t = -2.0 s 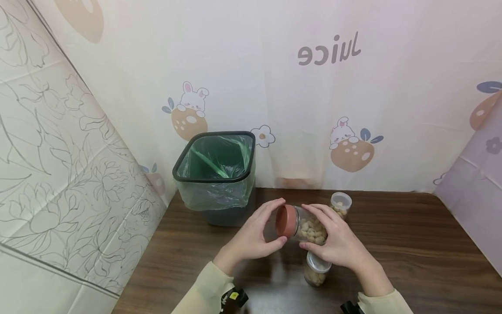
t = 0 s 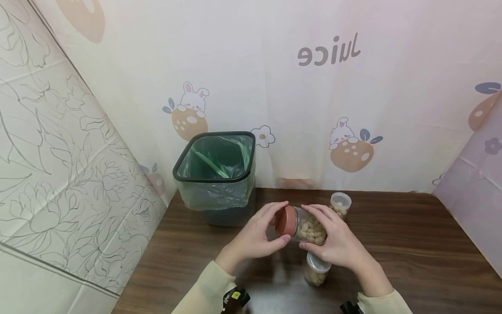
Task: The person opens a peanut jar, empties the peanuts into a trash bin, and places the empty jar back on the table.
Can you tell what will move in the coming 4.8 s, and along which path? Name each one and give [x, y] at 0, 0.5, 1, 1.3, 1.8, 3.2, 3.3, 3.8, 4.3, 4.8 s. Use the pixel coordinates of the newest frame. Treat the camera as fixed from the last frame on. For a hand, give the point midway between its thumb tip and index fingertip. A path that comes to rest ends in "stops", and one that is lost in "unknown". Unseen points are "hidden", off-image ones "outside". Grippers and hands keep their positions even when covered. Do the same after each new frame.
red-brown jar lid: [286, 222] [286, 221] [286, 220] [285, 219] [265, 223] [257, 257] stops
left hand: [297, 221] [297, 218] [297, 218] [295, 216] [278, 217] [269, 256] [269, 257] [270, 260] stops
right hand: [310, 228] [310, 228] [311, 228] [311, 227] [315, 227] [321, 227] stops

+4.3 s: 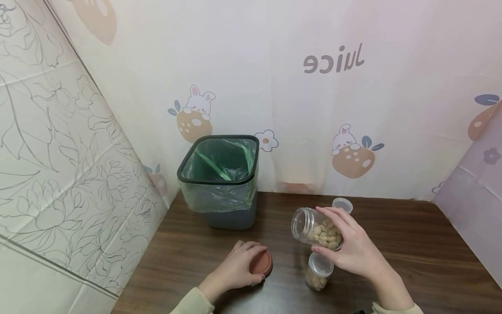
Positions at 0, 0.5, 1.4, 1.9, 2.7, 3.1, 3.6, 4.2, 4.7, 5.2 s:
wide clear peanut jar: [317, 229] [317, 229] [317, 228] [317, 229] [317, 228] [316, 227] [317, 221] [317, 175] [293, 146] [275, 140]
dark trash bin with green liner: [220, 182] [220, 182] [220, 182] [220, 182] [220, 182] [221, 182] [235, 183] [241, 183] stops
left hand: [273, 264] [273, 266] [260, 250] [212, 216] [191, 161] [196, 163] [208, 164] [213, 165] stops
right hand: [323, 231] [323, 232] [322, 231] [323, 231] [323, 230] [322, 230] [323, 223] [324, 177] [299, 146] [283, 139]

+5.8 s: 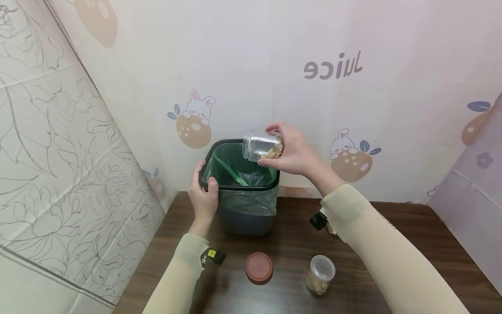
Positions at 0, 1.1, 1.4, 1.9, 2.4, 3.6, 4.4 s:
wide clear peanut jar: [264, 146] [258, 153] [258, 152] [258, 153] [257, 155] [253, 159] [251, 163]
right hand: [271, 146] [265, 151] [266, 150] [266, 150] [264, 152] [258, 152] [251, 155]

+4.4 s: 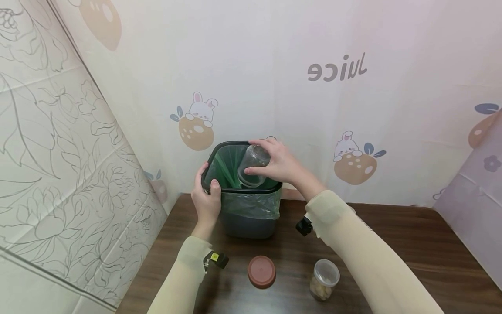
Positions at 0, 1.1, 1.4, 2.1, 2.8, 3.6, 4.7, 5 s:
wide clear peanut jar: [254, 166] [253, 165] [249, 167] [252, 164] [265, 144] [318, 162] [334, 190] [333, 201]
right hand: [254, 157] [255, 159] [254, 160] [255, 159] [276, 138] [336, 160] [346, 186] [342, 196]

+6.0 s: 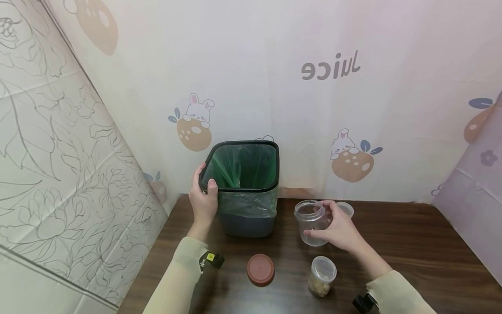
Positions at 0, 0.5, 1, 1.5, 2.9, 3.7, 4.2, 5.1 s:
wide clear peanut jar: [312, 223] [306, 231] [298, 237] [296, 238] stops
right hand: [320, 220] [314, 229] [307, 236] [305, 237] [304, 236] [343, 241] [342, 262] [332, 276]

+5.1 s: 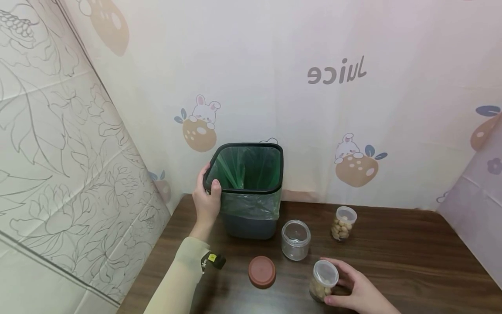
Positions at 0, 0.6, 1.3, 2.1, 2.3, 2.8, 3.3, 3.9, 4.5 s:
small peanut container with translucent lid: [323, 281] [323, 281] [321, 269] [328, 251] [328, 247] [321, 246] [312, 258] [311, 263] [309, 265]
left hand: [219, 172] [219, 172] [219, 171] [214, 169] [207, 171] [223, 200] [281, 237] [300, 254] [303, 257]
right hand: [334, 280] [331, 284] [329, 270] [336, 254] [335, 252] [329, 252] [319, 264] [318, 267] [316, 269]

